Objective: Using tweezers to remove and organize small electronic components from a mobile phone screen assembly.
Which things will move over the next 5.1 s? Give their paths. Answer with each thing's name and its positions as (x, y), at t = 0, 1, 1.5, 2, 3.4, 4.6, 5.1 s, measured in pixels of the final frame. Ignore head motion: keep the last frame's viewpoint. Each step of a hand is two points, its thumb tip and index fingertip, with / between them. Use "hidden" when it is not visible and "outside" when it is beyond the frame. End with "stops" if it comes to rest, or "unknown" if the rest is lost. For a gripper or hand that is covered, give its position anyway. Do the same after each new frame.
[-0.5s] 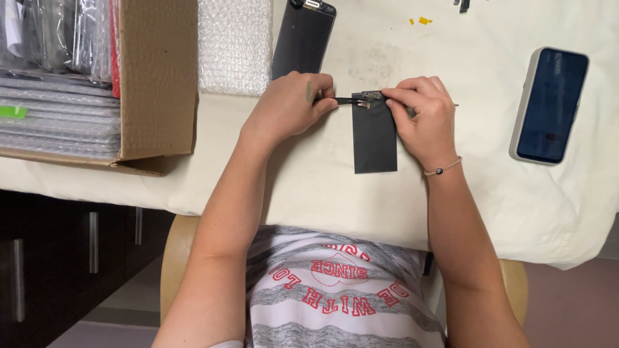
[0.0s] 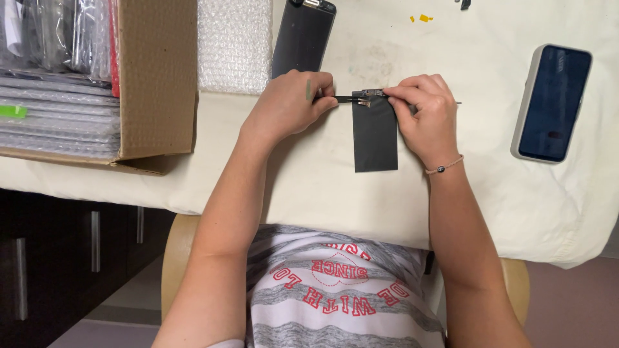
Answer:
straight black tweezers: (339, 99) (339, 98) (339, 97) (339, 98) (339, 101) (351, 113) (353, 53)
curved-tip black tweezers: (415, 106) (419, 105) (421, 106) (420, 106) (418, 106) hidden (453, 100)
small green adhesive strip: (309, 89) (309, 90) (308, 89) (309, 89) (309, 91) (334, 114) (311, 95)
left hand: (334, 102)/(325, 107) (333, 102)/(326, 106) (333, 102)/(326, 106) (333, 103)/(327, 106) (337, 104)/(328, 107) (365, 110)/(358, 110) (338, 65)/(348, 53)
right hand: (393, 96)/(387, 92) (399, 94)/(393, 91) (399, 95)/(394, 91) (398, 95)/(392, 90) (398, 95)/(389, 90) (387, 115)/(381, 104) (444, 83)/(440, 70)

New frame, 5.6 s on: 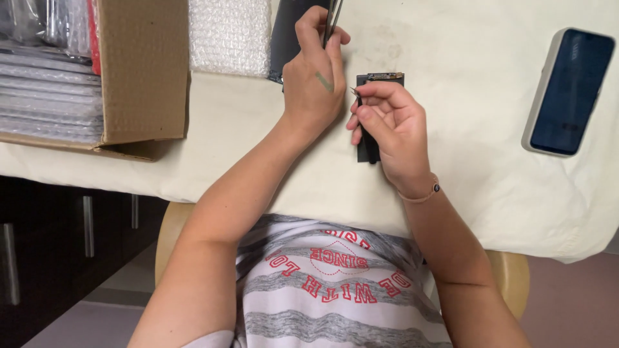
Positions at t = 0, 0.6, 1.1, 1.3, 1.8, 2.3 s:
straight black tweezers: (332, 17) (331, 15) (338, 17) (329, 16) (358, 86) (355, 99)
curved-tip black tweezers: (368, 130) (349, 132) (352, 129) (374, 121) hidden hidden
small green adhesive strip: (324, 81) (334, 76) (337, 77) (352, 76) (385, 72) (380, 73)
left hand: (331, 42)/(327, 19) (333, 27)/(322, 3) (339, 27)/(325, 3) (334, 27)/(319, 9) (345, 85)/(363, 87) (346, 93)/(363, 88)
right hand: (363, 105)/(361, 91) (345, 102)/(344, 94) (348, 99)/(350, 94) (370, 93)/(374, 86) (405, 74)/(403, 76) (400, 78)/(397, 80)

